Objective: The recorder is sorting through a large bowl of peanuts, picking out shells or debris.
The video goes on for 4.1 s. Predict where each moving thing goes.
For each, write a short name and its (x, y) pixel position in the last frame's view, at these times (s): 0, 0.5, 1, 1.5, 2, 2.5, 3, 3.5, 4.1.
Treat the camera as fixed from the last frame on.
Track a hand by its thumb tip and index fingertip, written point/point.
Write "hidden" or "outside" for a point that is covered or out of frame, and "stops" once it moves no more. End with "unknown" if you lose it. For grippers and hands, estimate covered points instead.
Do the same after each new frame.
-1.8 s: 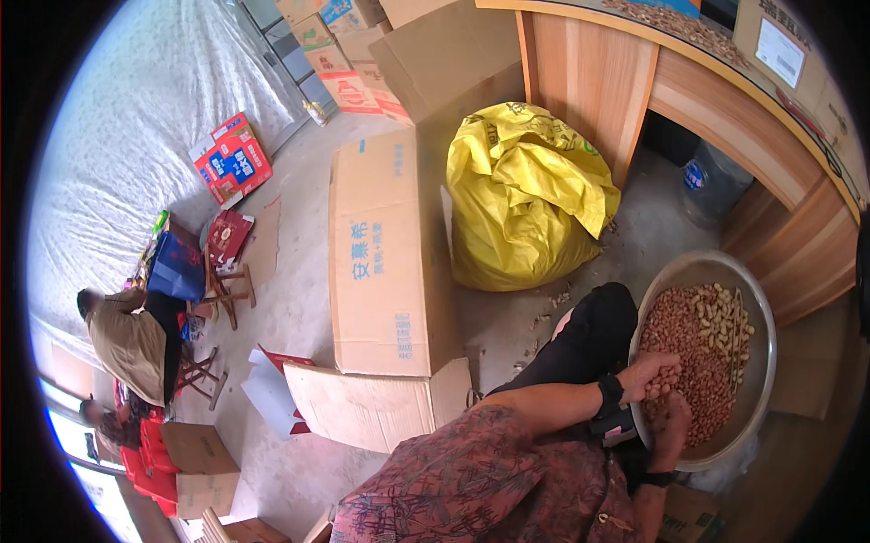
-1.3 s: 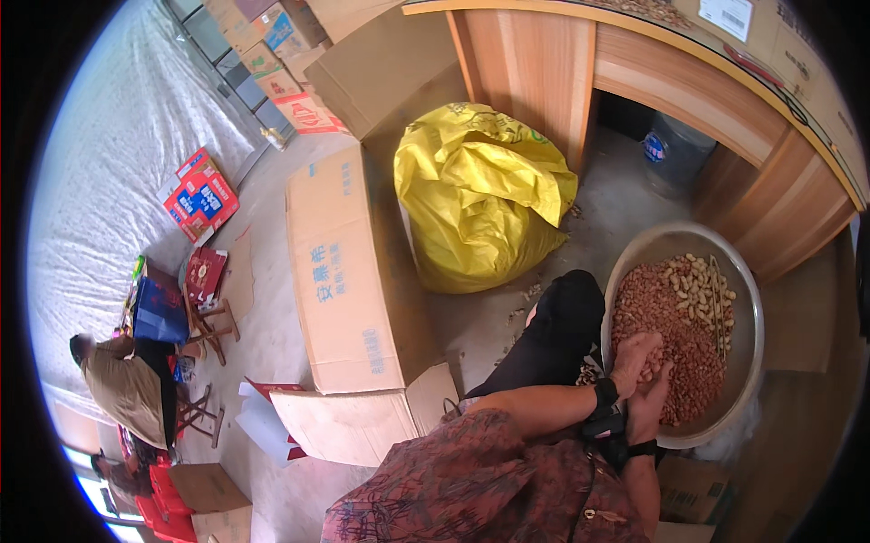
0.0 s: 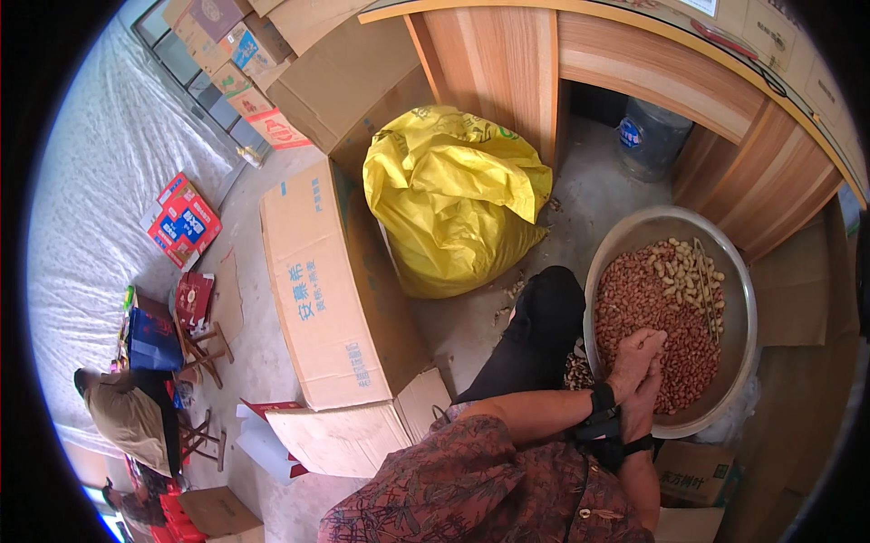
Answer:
handful of peanuts: hidden (650, 354) (637, 356) (634, 358) (634, 372) (635, 377) (662, 399) (683, 438) (664, 430)
left hand: (662, 333)/(662, 345) (652, 323)/(658, 337) (640, 317)/(650, 327) (642, 319)/(648, 333) (648, 334)/(649, 344) (649, 342)/(649, 351) (577, 296)/(580, 292) (584, 305)/(578, 319) (587, 275)/(578, 288)
right hand: (625, 368)/(639, 354) (622, 370)/(641, 348) (628, 370)/(642, 348) (649, 355)/(641, 348) (626, 368)/(634, 350) (632, 366)/(633, 354) (677, 377)/(670, 379) (705, 421)/(701, 418) (679, 408)/(674, 408)

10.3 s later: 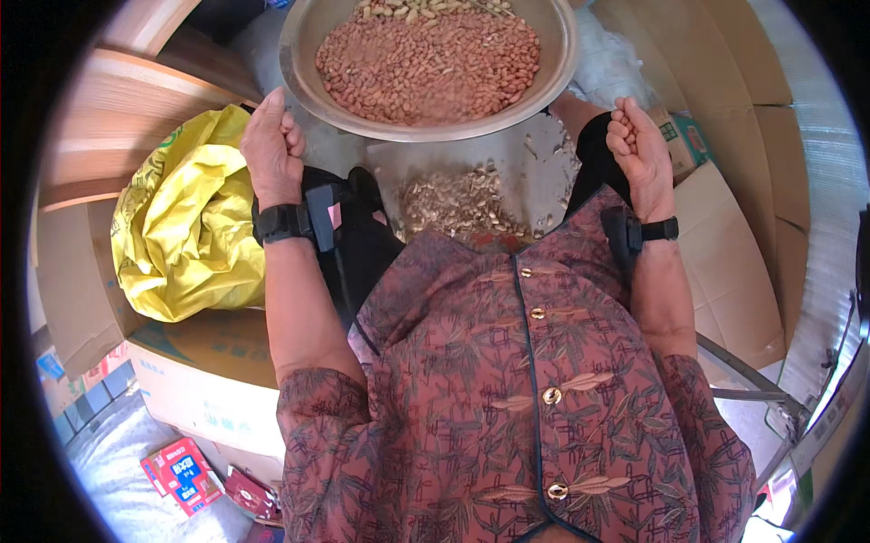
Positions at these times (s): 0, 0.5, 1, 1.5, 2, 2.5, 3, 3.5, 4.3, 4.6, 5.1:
large metal bowl of peanuts: (428, 49) (428, 49) (428, 49) (428, 49) (430, 34) (472, 14) (508, 18) (603, 27) (603, 27) (571, 15) (520, 0)
handful of peanuts: (629, 138) (621, 134) (677, 137) (665, 140) (655, 141) hidden hidden hidden hidden hidden hidden
left hand: (275, 94)/(281, 90) (279, 102)/(287, 96) (293, 92)/(306, 86) (257, 44)/(272, 39) (405, 97)/(403, 84) (408, 123)/(409, 112) (402, 123)/(404, 120) (403, 206)/(399, 199) (520, 152)/(523, 158) (636, 201)/(635, 208) (744, 269)/(742, 278)
right hand: (631, 101)/(621, 104) (623, 91)/(609, 97) (688, 101)/(675, 101) (677, 108)/(664, 108) (661, 106)/(651, 108) (640, 133)/(632, 137) (645, 120)/(631, 124) (629, 118)/(622, 124) (665, 140)/(656, 142) (687, 165)/(676, 167) (687, 176)/(673, 178)

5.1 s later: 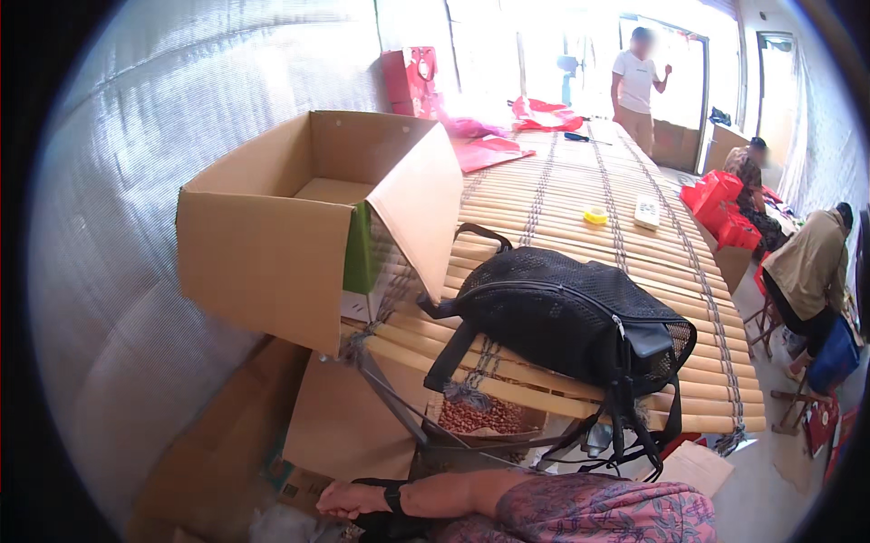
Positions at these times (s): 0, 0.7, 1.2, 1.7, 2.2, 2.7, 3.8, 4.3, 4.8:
handful of peanuts: hidden (300, 529) outside outside outside outside hidden hidden outside
left hand: (332, 454)/(339, 450) outside outside outside outside outside outside outside outside
right hand: (317, 505)/(326, 511) (288, 534)/(291, 537) outside outside outside outside outside outside outside

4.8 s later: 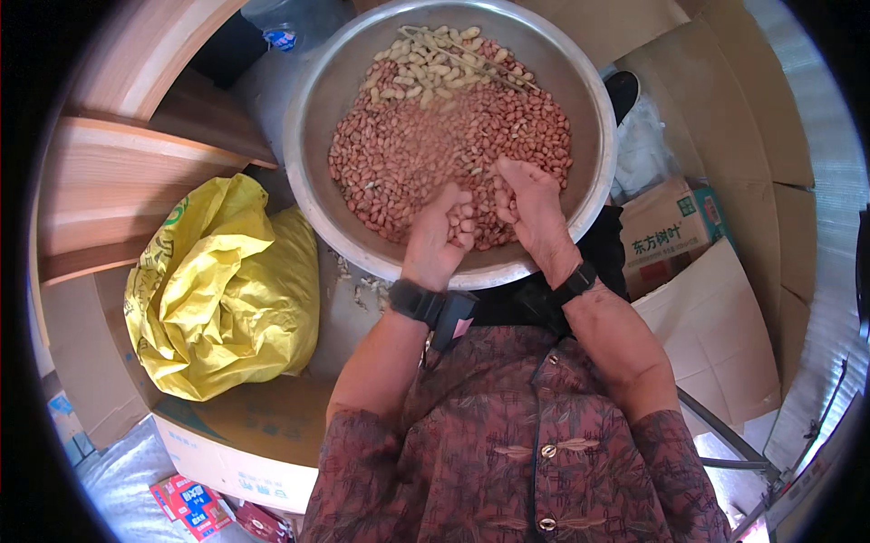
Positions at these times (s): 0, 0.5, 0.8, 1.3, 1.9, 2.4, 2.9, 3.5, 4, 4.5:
large metal bowl of peanuts: (450, 141) (450, 141) (450, 141) (450, 141) (450, 141) (452, 139) (454, 138) (465, 139) stops
handful of peanuts: (508, 201) (462, 226) (464, 224) (468, 220) hidden hidden hidden hidden hidden hidden
left hand: (448, 184)/(461, 199) (483, 224)/(481, 204) (483, 221)/(483, 197) (456, 183)/(470, 199) (499, 226)/(492, 219) (384, 217)/(371, 197) (342, 202)/(326, 173) (417, 114)/(409, 110) (454, 180)/(455, 163) (392, 177)/(389, 178)
right hand: (505, 162)/(499, 172) (451, 177)/(449, 192) (440, 202)/(442, 201) (517, 129)/(515, 112) (484, 191)/(463, 184) (433, 170)/(435, 140) (516, 249)/(503, 234) (550, 226)/(548, 221) (544, 225)/(544, 213) (553, 225)/(549, 217)

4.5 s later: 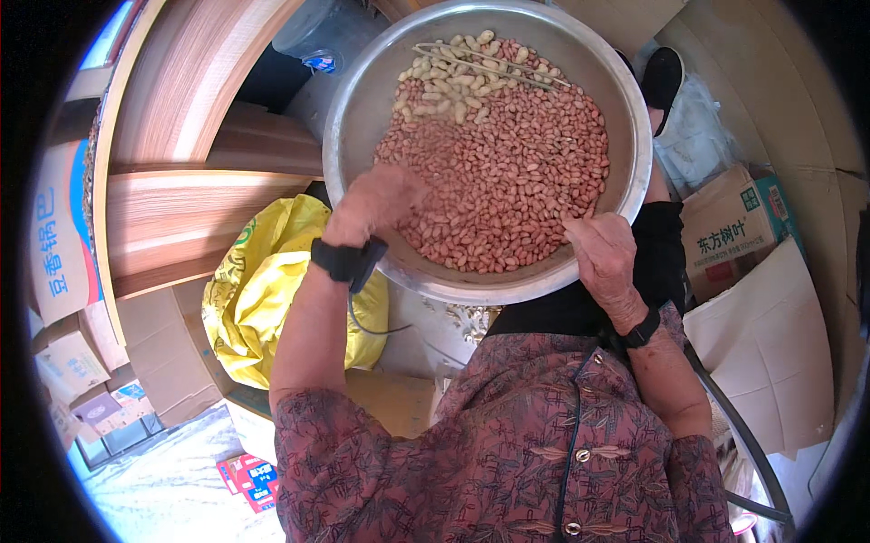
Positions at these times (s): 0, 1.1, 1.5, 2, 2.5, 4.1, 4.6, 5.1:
left hand: (423, 197)/(423, 198) (455, 157)/(459, 154) (578, 244)/(582, 231) (581, 128)/(581, 120) (487, 205)/(483, 195) (517, 125)/(519, 139) (569, 132)/(570, 136) (496, 251)/(511, 235)
right hand: (582, 235)/(575, 227) (580, 234)/(570, 218) (589, 201)/(565, 207) (539, 249)/(538, 244) (542, 249)/(540, 240) (544, 252)/(541, 248) stops

